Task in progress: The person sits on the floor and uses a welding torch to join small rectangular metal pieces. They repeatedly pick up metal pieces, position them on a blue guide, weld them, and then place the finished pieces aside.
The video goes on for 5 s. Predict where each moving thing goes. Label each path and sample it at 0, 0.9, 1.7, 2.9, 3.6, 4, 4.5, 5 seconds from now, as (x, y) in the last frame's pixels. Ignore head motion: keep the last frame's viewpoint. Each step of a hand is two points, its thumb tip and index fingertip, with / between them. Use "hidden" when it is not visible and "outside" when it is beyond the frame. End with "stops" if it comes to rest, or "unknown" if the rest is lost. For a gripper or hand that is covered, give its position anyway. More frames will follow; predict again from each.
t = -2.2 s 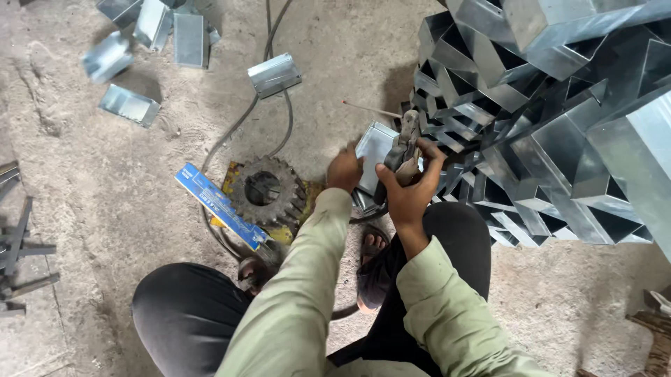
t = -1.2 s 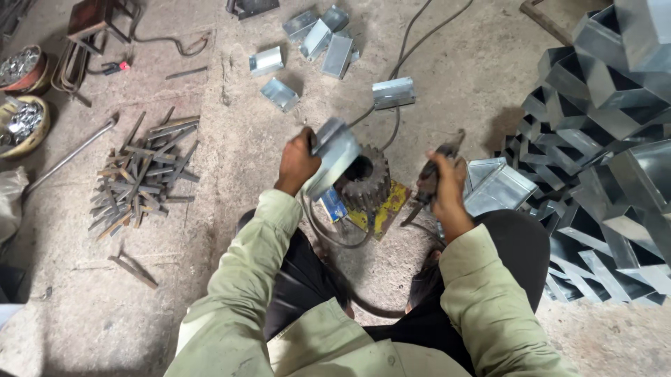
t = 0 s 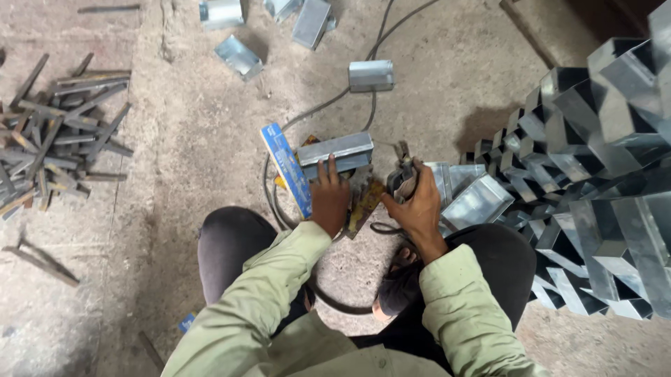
welding electrode holder: (404, 178) (402, 176) (402, 174) (346, 200) (343, 195) (395, 177) (422, 180) (438, 176)
small galvanized metal box: (335, 155) (334, 156) (333, 161) (337, 166) (345, 157) (346, 167) (338, 167) (345, 180)
left hand: (343, 187)/(340, 182) (344, 193)/(338, 184) (344, 190)/(338, 180) (332, 195)/(342, 169) (374, 202)/(381, 185) (368, 196)/(362, 177) (341, 167)/(339, 153) (352, 191)/(349, 184)
right hand: (384, 193)/(415, 160) (385, 192)/(412, 159) (384, 193)/(410, 160) (342, 222)/(346, 180) (340, 216)/(343, 179) (375, 196)/(402, 160) (400, 197)/(432, 166) (413, 189)/(450, 164)

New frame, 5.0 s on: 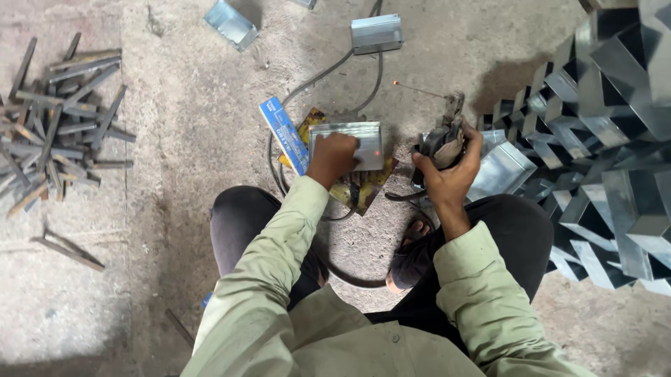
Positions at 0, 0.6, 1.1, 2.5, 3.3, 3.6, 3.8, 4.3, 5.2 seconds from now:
welding electrode holder: (445, 139) (419, 140) (410, 134) (407, 121) (347, 130) (343, 129) (344, 127) (347, 120) (458, 105)
small galvanized metal box: (347, 146) (349, 107) (348, 107) hidden (332, 100) (332, 100) (332, 100) (332, 100) (381, 99)
left hand: (355, 157)/(352, 150) (338, 118)/(341, 93) (331, 93)/(330, 67) (284, 64)/(270, 38) (249, 62)/(232, 40) (246, 65)/(230, 43) (246, 63)/(229, 42) (248, 56)/(228, 36) (370, 107)/(367, 80)
right hand: (417, 154)/(458, 125) (396, 155)/(437, 119) (388, 148)/(425, 112) (388, 137)/(411, 109) (335, 149)/(353, 110) (332, 149)/(348, 109) (333, 148)/(349, 108) (334, 140)/(353, 102) (436, 114)/(479, 95)

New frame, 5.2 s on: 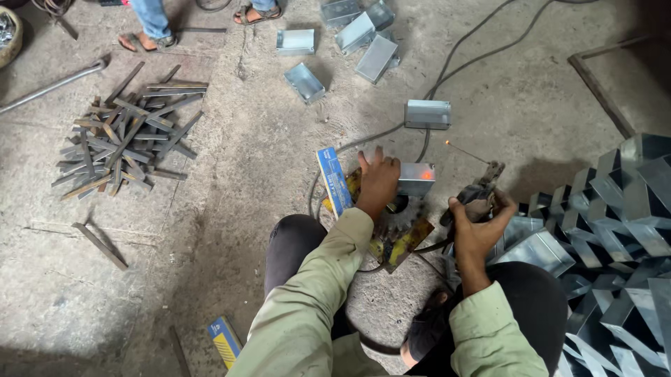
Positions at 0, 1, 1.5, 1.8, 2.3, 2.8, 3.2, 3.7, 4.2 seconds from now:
welding electrode holder: (475, 197) (478, 216) (494, 250) (495, 228) (454, 213) (447, 211) stops
small galvanized metal box: (405, 178) (316, 75) stops
small galvanized metal box: (535, 254) (535, 254) (453, 211) (412, 190) (386, 187) (378, 179) stops
left hand: (395, 182)/(395, 159) (451, 209)/(476, 205) (466, 238)/(462, 225) (386, 200)/(395, 184) (379, 198)/(390, 179) (382, 217)/(378, 206) (378, 219)/(376, 206) (382, 219)/(376, 205) (379, 222)/(374, 210)
right hand: (453, 201)/(496, 191) (465, 220)/(498, 214) (496, 244)/(522, 237) (495, 225)/(513, 218) (433, 221)/(468, 201) (430, 222)/(459, 195) (428, 220)/(457, 194) (432, 223)/(460, 197) (429, 220)/(457, 192)

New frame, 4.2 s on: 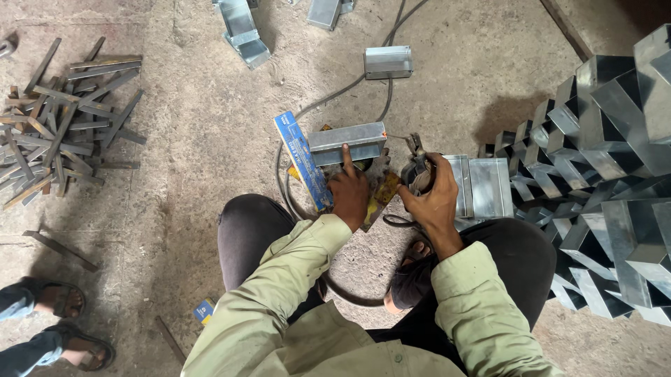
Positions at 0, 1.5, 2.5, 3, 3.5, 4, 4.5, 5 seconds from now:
welding electrode holder: (417, 170) (409, 171) (321, 169) (315, 167) (316, 170) (316, 172) (395, 143) (423, 159)
small galvanized metal box: (347, 143) (339, 149) (320, 138) (312, 139) (315, 138) (315, 139) (329, 141) (336, 173)
left hand: (355, 189)/(349, 178) (347, 187)/(342, 177) (340, 176)/(352, 158) (331, 173)/(346, 155) (344, 174)/(355, 159) (359, 182)/(367, 171) (341, 157)/(336, 137) (337, 159)/(339, 156)
right hand: (401, 184)/(428, 153) (393, 187)/(419, 157) (316, 191)/(324, 153) (309, 189)/(314, 150) (314, 175)/(307, 154) (310, 184)/(312, 154) (380, 153)/(408, 124) (409, 161)/(439, 139)

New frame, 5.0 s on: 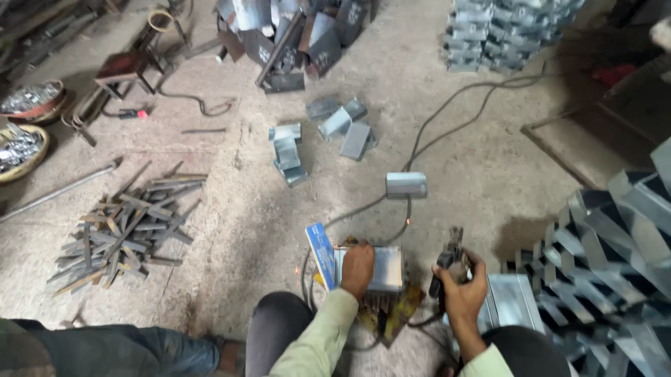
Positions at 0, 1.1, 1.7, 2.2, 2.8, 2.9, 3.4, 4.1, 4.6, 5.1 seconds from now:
welding electrode holder: (449, 266) (432, 272) (429, 269) (426, 272) (427, 267) (429, 264) (386, 261) (378, 256) (377, 258) (478, 266)
small galvanized metal box: (371, 268) (376, 238) (383, 237) stops
left hand: (366, 256)/(368, 254) (372, 255)/(370, 223) (367, 215)/(363, 195) (354, 207)/(349, 192) (350, 204)/(343, 190) (349, 200)/(343, 187) (328, 195)/(320, 186) (323, 197)/(315, 189) (322, 195)/(314, 187) (363, 202)/(356, 190)
right hand: (436, 266)/(462, 250) (413, 281)/(446, 261) (414, 273)/(436, 259) (408, 280)/(434, 259) (408, 276)/(434, 256) (410, 273)/(439, 252) (372, 272)/(389, 240) (368, 272)/(381, 241) (363, 271)/(379, 241) (503, 253)/(480, 249)

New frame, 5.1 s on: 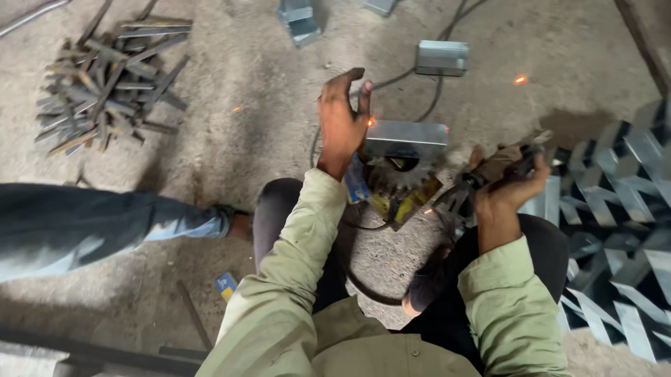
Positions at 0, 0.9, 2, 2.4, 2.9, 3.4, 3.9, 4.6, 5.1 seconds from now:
welding electrode holder: (501, 171) (521, 183) (504, 194) (485, 155) (438, 147) (441, 144) (439, 140) (438, 140) (401, 138)
small galvanized metal box: (407, 140) outside outside outside outside outside outside hidden hidden
small galvanized metal box: hidden (478, 178) (457, 152) (390, 121) (388, 120) (386, 115) (386, 113) (381, 116) (381, 116)
left hand: (370, 89)/(362, 73) (369, 2)/outside (420, 166)/(425, 146) (373, 141)/(361, 104) (359, 131)/(370, 98) (374, 161)/(382, 128) (360, 128)/(356, 96) (353, 117)/(352, 91) (306, 84)/(297, 64)
right hand: (536, 156)/(507, 151) (539, 173)/(518, 170) (507, 184)/(519, 177) (471, 156)/(494, 145) (418, 158)/(459, 135) (422, 157)/(461, 130) (419, 152)/(456, 126) (421, 143)/(435, 129) (386, 157)/(416, 119)

